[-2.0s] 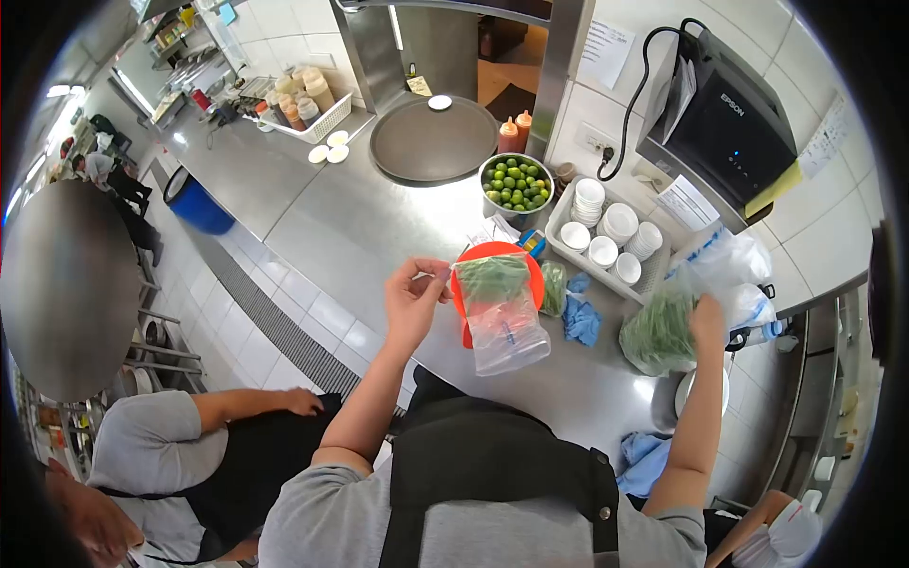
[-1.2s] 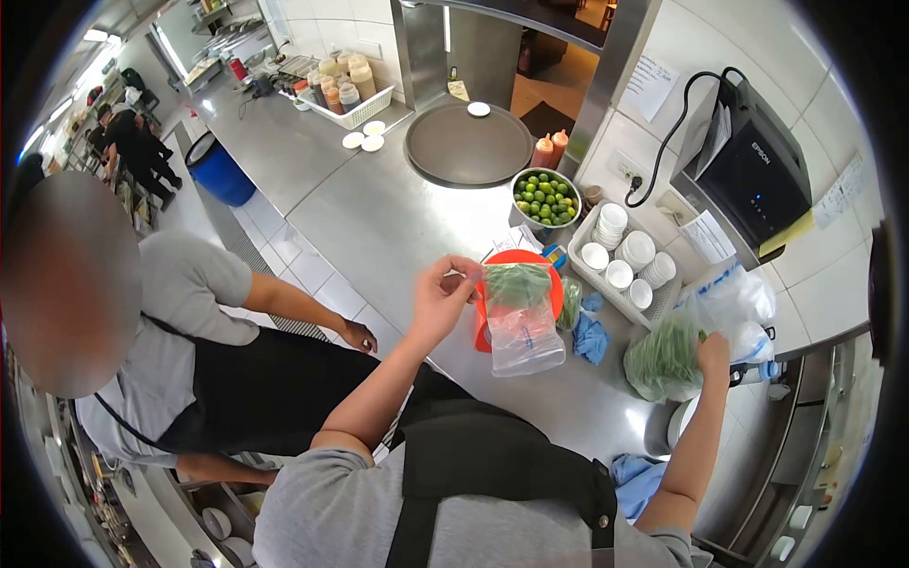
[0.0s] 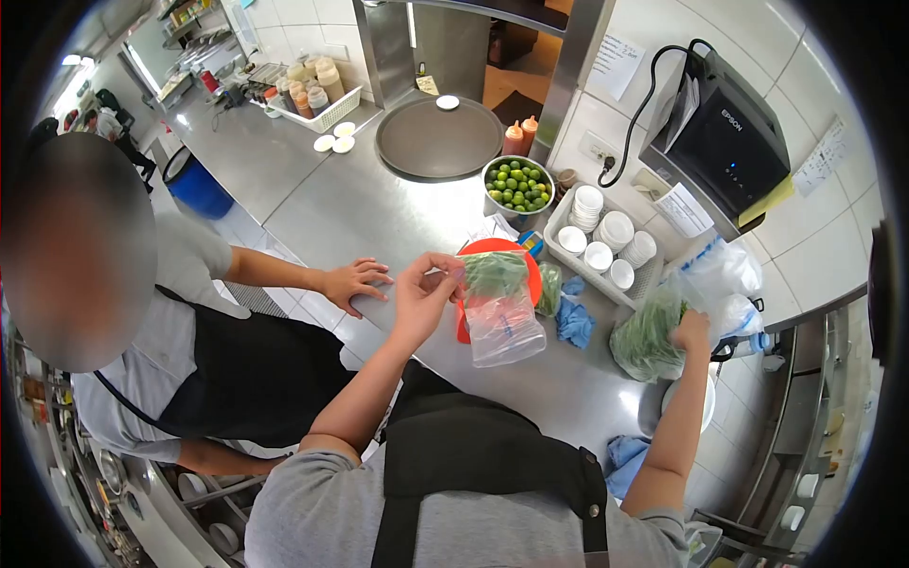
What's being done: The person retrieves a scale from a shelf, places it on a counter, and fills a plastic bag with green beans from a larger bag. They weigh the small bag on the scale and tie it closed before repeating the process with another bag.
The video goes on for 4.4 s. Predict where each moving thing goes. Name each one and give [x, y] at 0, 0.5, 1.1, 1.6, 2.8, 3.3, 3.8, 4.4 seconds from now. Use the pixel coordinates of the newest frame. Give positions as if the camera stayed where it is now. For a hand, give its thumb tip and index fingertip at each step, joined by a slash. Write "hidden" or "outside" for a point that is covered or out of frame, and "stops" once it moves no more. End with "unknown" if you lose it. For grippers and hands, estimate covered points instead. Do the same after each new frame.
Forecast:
handful of green beans: hidden hidden [688, 312] [699, 307] [638, 343] [536, 378] [521, 338] [512, 295]
left hand: [459, 272]/[461, 267] [475, 300]/[480, 293] [494, 379]/[496, 355] [476, 381]/[490, 373] [497, 334]/[524, 300] [504, 346]/[534, 310] [496, 352]/[529, 320] [502, 362]/[535, 340]
right hand: [678, 332]/[687, 324] [672, 333]/[685, 316] [683, 324]/[697, 309] [691, 318]/[709, 302] [637, 339]/[636, 316] [530, 362]/[521, 361] [525, 317]/[518, 306] [523, 276]/[508, 264]

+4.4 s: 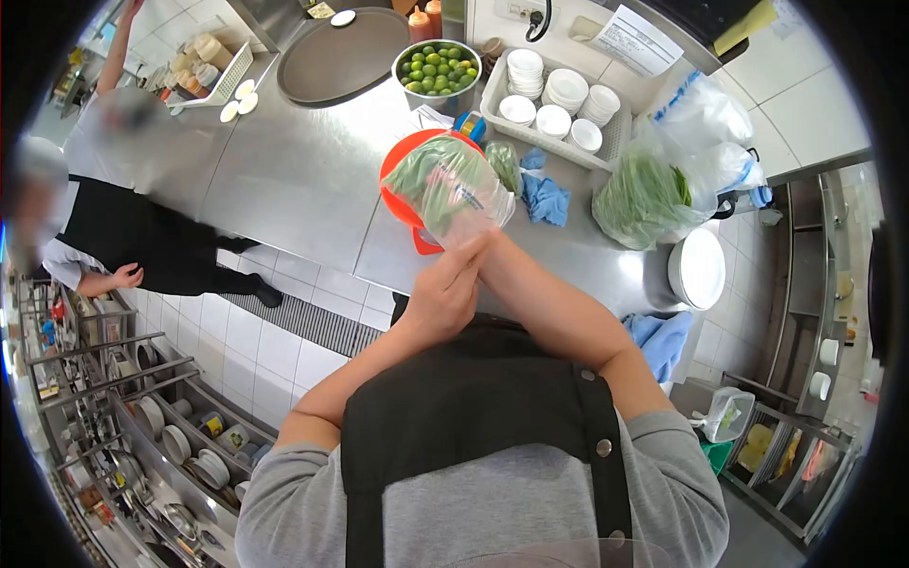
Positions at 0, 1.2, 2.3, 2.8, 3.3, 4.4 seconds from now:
small clear plastic bag of green beans: [449, 186] [438, 143] [425, 183] [429, 193] stops
left hand: [459, 271]/[487, 235] [391, 139]/[431, 106] [370, 208]/[381, 168] [321, 202]/[325, 195] [290, 209]/[291, 202] [243, 123]/[247, 120]
right hand: [458, 163]/[436, 155] [573, 184]/[556, 134] [676, 207]/[670, 195] [700, 246]/[699, 241] [509, 266]/[507, 263] [517, 265]/[529, 267]

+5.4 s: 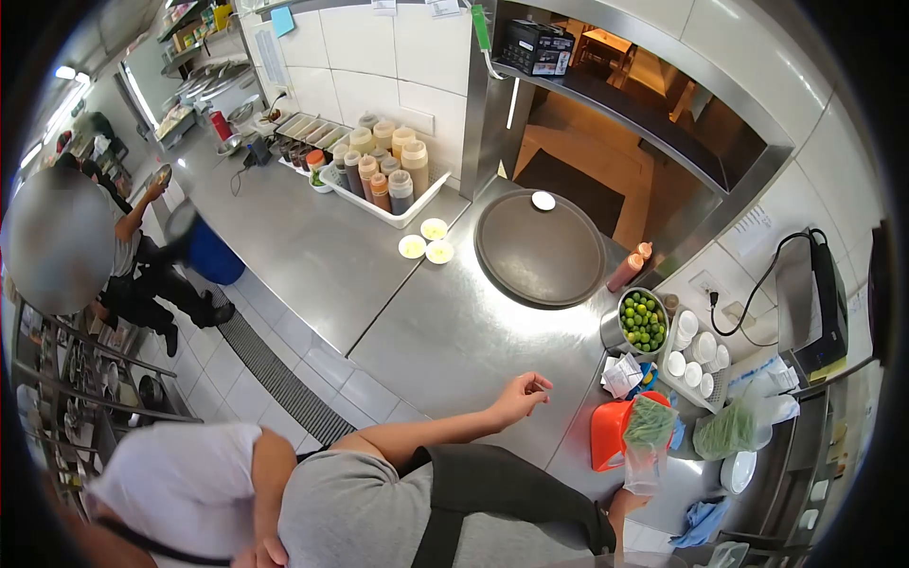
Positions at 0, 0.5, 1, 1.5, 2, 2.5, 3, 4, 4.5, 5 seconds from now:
white ramekin with yellow sauce: [412, 247] [412, 247] [412, 247] [412, 247] [414, 234] [422, 225] stops
white ramekin with yellow sauce: [433, 229] [433, 229] [433, 229] [433, 229] [439, 224] [446, 219] stops
left hand: [544, 395]/[549, 389] [546, 395]/[553, 388] [472, 306]/[467, 297] [456, 283]/[408, 259] [449, 256]/[406, 241] [453, 252]/[415, 233] [512, 321]/[476, 286] [609, 424]/[607, 393] [670, 482]/[684, 470] [642, 502]/[656, 482]
right hand: [638, 477]/[648, 479] [636, 477]/[648, 478] [634, 478]/[651, 479] [638, 479]/[655, 482] [635, 478]/[653, 482] [633, 478]/[652, 481] [635, 476]/[654, 478] [660, 471]/[659, 470] [681, 468]/[682, 459] [757, 423]/[759, 419]

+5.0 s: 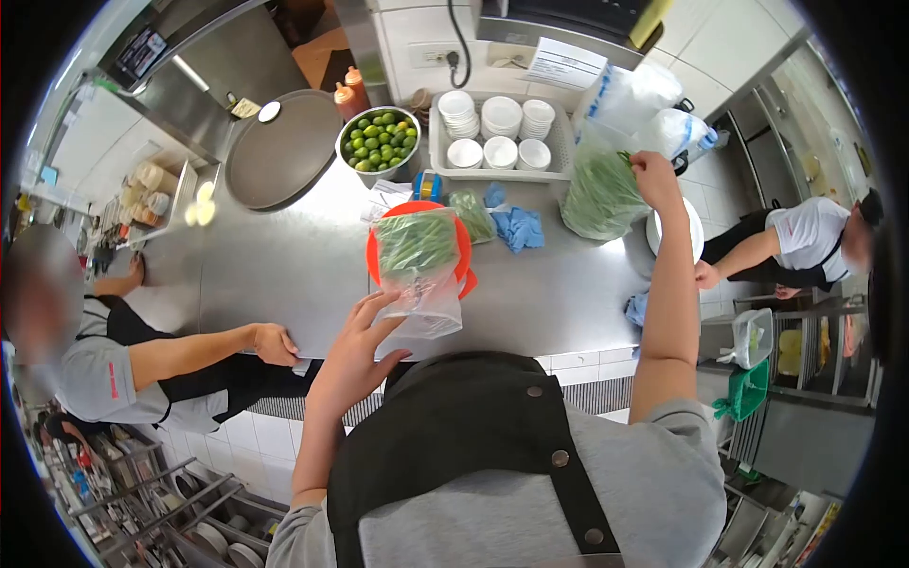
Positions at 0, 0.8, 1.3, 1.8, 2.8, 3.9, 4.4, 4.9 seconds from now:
small clear plastic bag of green beans: [419, 268] [419, 254] [420, 257] [421, 259] [392, 186] [392, 202] [376, 257] [389, 257]
handful of green beans: hidden hidden hidden hidden [639, 157] [663, 157] [567, 226] [544, 262]
left hand: [407, 355]/[407, 322] [385, 284]/[387, 256] [386, 294]/[392, 262] [384, 302]/[394, 277] [371, 230]/[353, 143] [428, 246]/[473, 206] [367, 311]/[347, 295] [388, 310]/[378, 275]
right hand: [635, 164]/[636, 158] [602, 170]/[622, 156] [610, 182]/[627, 159] [610, 182]/[623, 158] [629, 161]/[632, 151] [687, 146]/[683, 146] [586, 203]/[582, 201] [536, 237]/[537, 238]

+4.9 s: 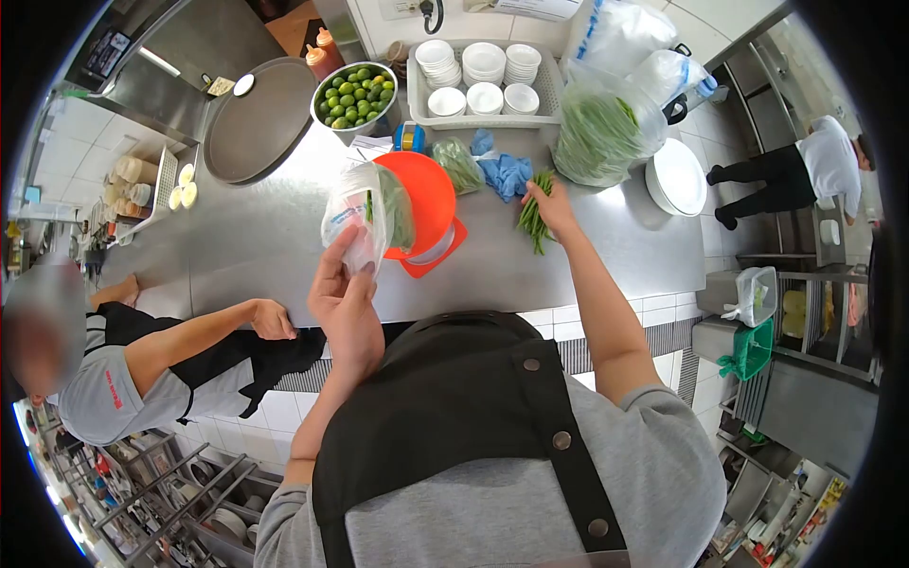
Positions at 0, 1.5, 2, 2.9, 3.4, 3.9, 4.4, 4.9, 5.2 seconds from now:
small clear plastic bag of green beans: [368, 213] [386, 204] [392, 173] [380, 192] [375, 189] [382, 193] [378, 195] [371, 211] [372, 207]
handful of green beans: [537, 210] [525, 218] [528, 214] [525, 225] stops
left hand: [364, 267]/[351, 231] [377, 235]/[368, 162] [366, 193]/[362, 122] [332, 192]/[329, 165] [322, 192]/[323, 173] [346, 211]/[341, 182] [348, 212]/[338, 172] [323, 202]/[320, 159] [319, 194]/[319, 155]
right hand: [527, 184]/[529, 185] [523, 233]/[531, 218] [522, 225]/[533, 207] [510, 241]/[521, 212] [542, 237]/[544, 211] [545, 205]/[545, 200] [431, 103]/[421, 93] [354, 190]/[353, 191] [352, 178]/[354, 175]

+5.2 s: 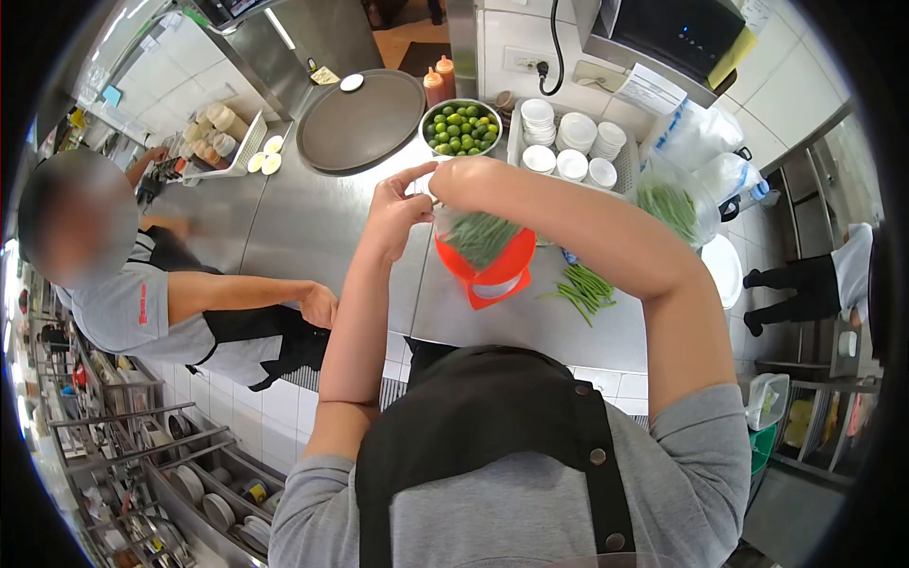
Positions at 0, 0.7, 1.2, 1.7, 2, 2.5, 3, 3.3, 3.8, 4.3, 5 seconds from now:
small clear plastic bag of green beans: [472, 230] [474, 212] [461, 210] [478, 218] [475, 213] [521, 192] [511, 243] [525, 292] [482, 313] [499, 353] [499, 343]
handful of green beans: [584, 290] [584, 290] [582, 285] [582, 282] [587, 277] [617, 295] [617, 295] [617, 295] [617, 295] hidden hidden
left hand: [430, 203]/[436, 169] [423, 186]/[434, 172] [408, 166]/[421, 174] [429, 200]/[435, 193] [439, 211]/[440, 194] [485, 199]/[509, 185] [476, 301]/[494, 197] [555, 307]/[558, 246] [496, 289]/[491, 309] [529, 316]/[540, 327] [516, 301]/[527, 315]
right hand: [457, 200]/[458, 198] [604, 243]/[599, 235] [584, 285]/[589, 269] [576, 296]/[586, 278] [574, 293]/[586, 267] [533, 217]/[547, 167] [552, 213]/[528, 196] [534, 239]/[505, 219] [543, 221]/[524, 198] [512, 326]/[525, 301] [543, 320]/[519, 286]

